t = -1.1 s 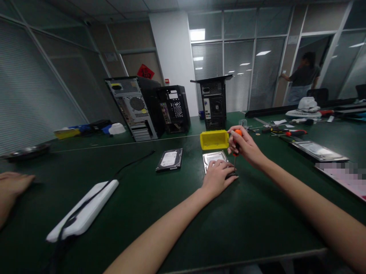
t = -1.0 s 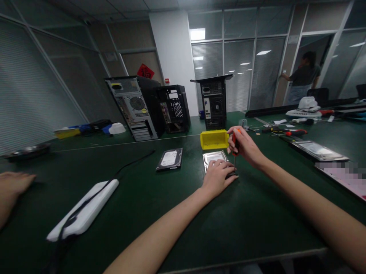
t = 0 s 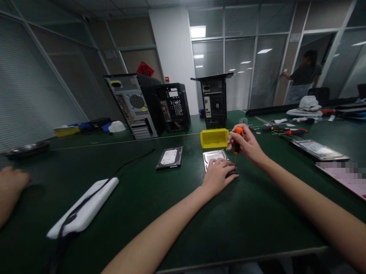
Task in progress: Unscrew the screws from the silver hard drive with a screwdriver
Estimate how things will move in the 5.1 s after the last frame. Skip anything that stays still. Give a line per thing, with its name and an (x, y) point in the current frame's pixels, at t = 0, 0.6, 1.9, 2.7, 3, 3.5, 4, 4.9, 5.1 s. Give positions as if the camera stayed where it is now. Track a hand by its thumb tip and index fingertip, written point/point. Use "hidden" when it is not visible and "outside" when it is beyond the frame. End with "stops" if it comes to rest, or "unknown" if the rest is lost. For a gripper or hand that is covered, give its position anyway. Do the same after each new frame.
right hand: (233, 134)/(234, 132) (239, 130)/(231, 129) (234, 134)/(231, 130) (234, 134)/(232, 132) (232, 136)/(232, 132) (237, 132)/(229, 124) (235, 134)/(230, 128) (231, 139)/(232, 133) (231, 138)/(232, 133)

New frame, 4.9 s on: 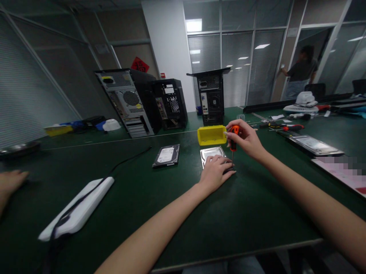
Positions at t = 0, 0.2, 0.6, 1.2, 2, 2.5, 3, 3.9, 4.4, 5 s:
right hand: (227, 136)/(228, 130) (227, 135)/(228, 130) (235, 127)/(225, 127) (233, 129)/(226, 127) (232, 129)/(229, 126) (235, 125)/(228, 127) (230, 130)/(229, 129) (233, 127)/(227, 128) (232, 128)/(227, 123) (236, 125)/(228, 125)

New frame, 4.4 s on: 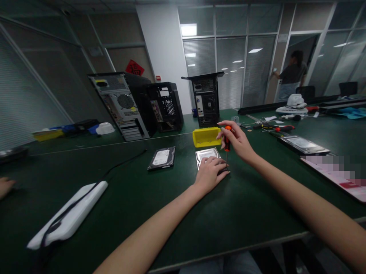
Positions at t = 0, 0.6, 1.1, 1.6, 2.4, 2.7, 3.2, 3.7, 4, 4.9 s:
right hand: (224, 131)/(220, 125) (228, 128)/(221, 128) (224, 132)/(223, 131) (224, 131)/(222, 128) (227, 128)/(222, 131) (224, 132)/(223, 132) (225, 130)/(225, 133) (230, 127)/(222, 130) (225, 130)/(223, 132) (224, 131)/(220, 122)

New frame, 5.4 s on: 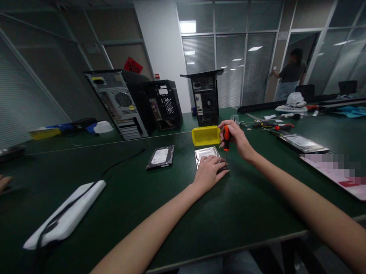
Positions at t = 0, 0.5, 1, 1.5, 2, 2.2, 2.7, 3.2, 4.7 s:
right hand: (228, 127)/(220, 129) (222, 131)/(221, 129) (221, 132)/(220, 128) (227, 128)/(223, 129) (223, 130)/(223, 130) (222, 131)/(221, 129) (221, 133)/(223, 131) (224, 130)/(223, 131) (227, 127)/(221, 130)

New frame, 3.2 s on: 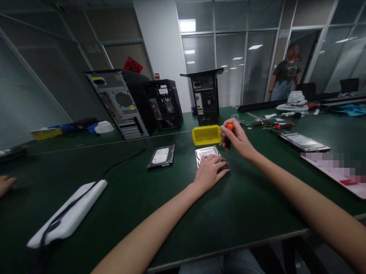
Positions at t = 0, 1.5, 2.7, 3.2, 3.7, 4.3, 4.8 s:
right hand: (224, 129)/(224, 130) (228, 126)/(222, 129) (222, 130)/(221, 129) (230, 125)/(221, 129) (227, 126)/(221, 130) (222, 130)/(221, 130) (222, 131)/(222, 131)

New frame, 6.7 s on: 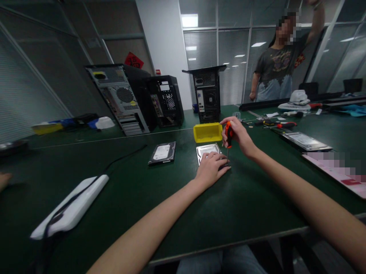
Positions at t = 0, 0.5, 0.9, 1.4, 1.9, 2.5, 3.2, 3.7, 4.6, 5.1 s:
right hand: (232, 123)/(223, 125) (227, 126)/(226, 127) (224, 129)/(224, 122) (232, 123)/(221, 123) (226, 127)/(224, 126) (233, 124)/(220, 122) (224, 130)/(225, 130) stops

